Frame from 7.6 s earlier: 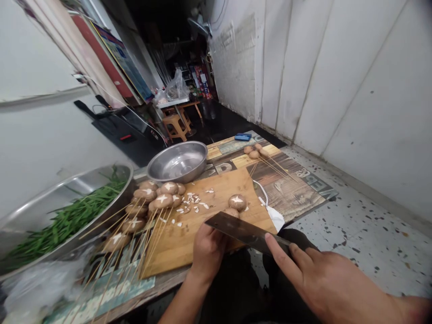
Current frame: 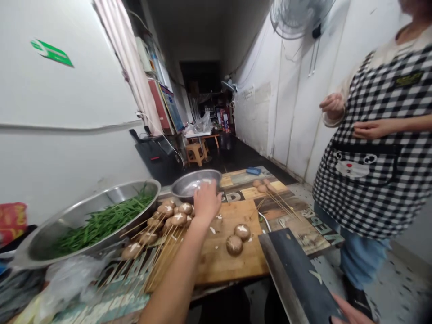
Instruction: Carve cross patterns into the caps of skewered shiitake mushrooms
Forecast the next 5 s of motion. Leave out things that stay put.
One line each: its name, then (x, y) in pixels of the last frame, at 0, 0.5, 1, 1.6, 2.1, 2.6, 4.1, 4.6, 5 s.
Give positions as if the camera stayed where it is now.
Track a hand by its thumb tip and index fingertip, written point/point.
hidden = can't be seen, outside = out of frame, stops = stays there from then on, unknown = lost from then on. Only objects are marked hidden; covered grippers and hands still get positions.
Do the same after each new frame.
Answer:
cleaver with wooden handle: hidden (278, 256) (270, 258) (268, 262) (260, 263) (250, 264) hidden (274, 262) (270, 259)
left hand: (218, 194)/(214, 184) (237, 252)/(227, 233) (229, 247)/(230, 233) (231, 248)/(231, 236) (232, 248)/(232, 236) (231, 252)/(234, 250) (231, 250)/(233, 241) stops

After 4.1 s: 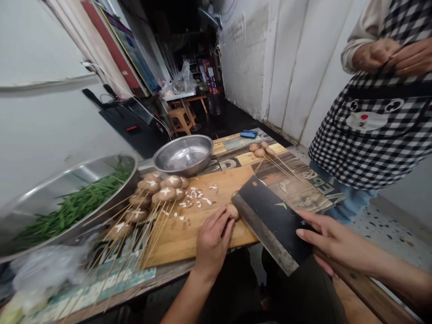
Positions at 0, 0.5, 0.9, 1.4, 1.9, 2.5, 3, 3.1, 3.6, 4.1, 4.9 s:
cleaver with wooden handle: hidden (277, 227) (274, 226) (267, 223) (263, 221) (279, 219) (283, 230) (285, 227) (285, 230) (285, 233) (287, 243)
left hand: (231, 221)/(232, 212) (231, 221)/(233, 213) (231, 220)/(233, 214) (231, 220)/(232, 213) (231, 220)/(233, 215) (237, 208)/(236, 208) (194, 202)/(200, 195) (184, 206)/(192, 197) (233, 220)/(233, 199) (241, 219)/(238, 209) (241, 219)/(240, 208)

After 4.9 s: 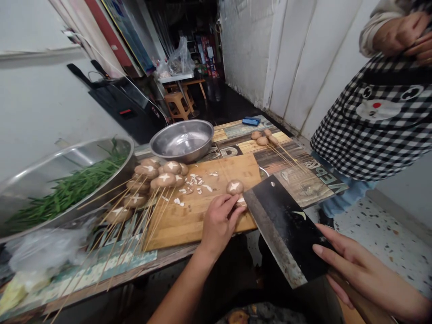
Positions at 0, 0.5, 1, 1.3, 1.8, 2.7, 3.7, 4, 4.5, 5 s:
cleaver with wooden handle: (288, 230) (282, 225) (280, 225) (286, 224) (280, 227) (266, 236) (283, 228) (289, 225) (288, 225) (285, 225)
left hand: (242, 207)/(241, 196) (242, 206)/(242, 197) (242, 206)/(242, 197) (243, 209)/(241, 196) (244, 215)/(245, 209) (243, 216)/(243, 206) (245, 210)/(242, 201) (243, 210)/(240, 197) stops
right hand: (307, 249)/(302, 226) (302, 235)/(300, 216) (301, 237)/(297, 217) (310, 237)/(303, 215) unknown

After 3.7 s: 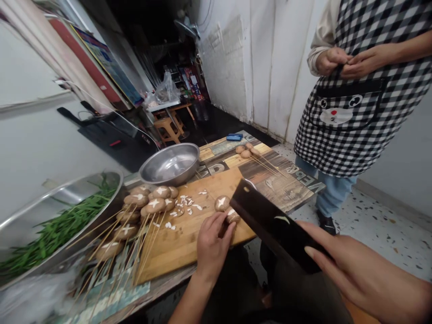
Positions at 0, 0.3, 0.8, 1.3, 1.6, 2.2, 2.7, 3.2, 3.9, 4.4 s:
cleaver with wooden handle: (269, 233) (275, 230) (275, 230) (273, 230) (273, 230) (281, 227) (289, 224) (288, 222) (273, 207) (274, 208)
skewer of two shiitake mushrooms: (227, 210) (227, 209) (227, 209) (226, 208) (226, 207) (228, 208) (227, 210) (228, 210) (149, 204) (132, 188)
left hand: (233, 222)/(230, 214) (232, 222)/(228, 210) (231, 222)/(230, 210) (231, 222)/(229, 209) (230, 218)/(230, 209) (228, 210)/(231, 209) (209, 205)/(214, 204) (235, 216)/(227, 203) (144, 216)/(143, 197) (130, 184)/(145, 176)

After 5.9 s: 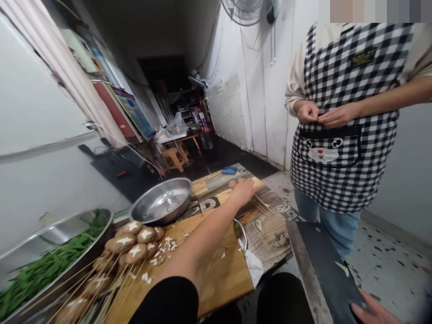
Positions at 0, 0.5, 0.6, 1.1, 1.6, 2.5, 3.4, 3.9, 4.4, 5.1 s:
cleaver with wooden handle: hidden hidden hidden (287, 260) (249, 276) (247, 283) (240, 278) (244, 277) (249, 276) (241, 267)
skewer of two shiitake mushrooms: hidden (246, 186) (244, 182) (196, 245) (189, 257) (190, 255) (189, 256) (190, 259) stops
left hand: (254, 191)/(255, 191) (252, 189)/(250, 189) (248, 184)/(249, 184) (203, 264)/(215, 247) (199, 273)/(198, 257) (199, 269)/(202, 257) (200, 269)/(202, 257) (206, 272)/(208, 264) stops

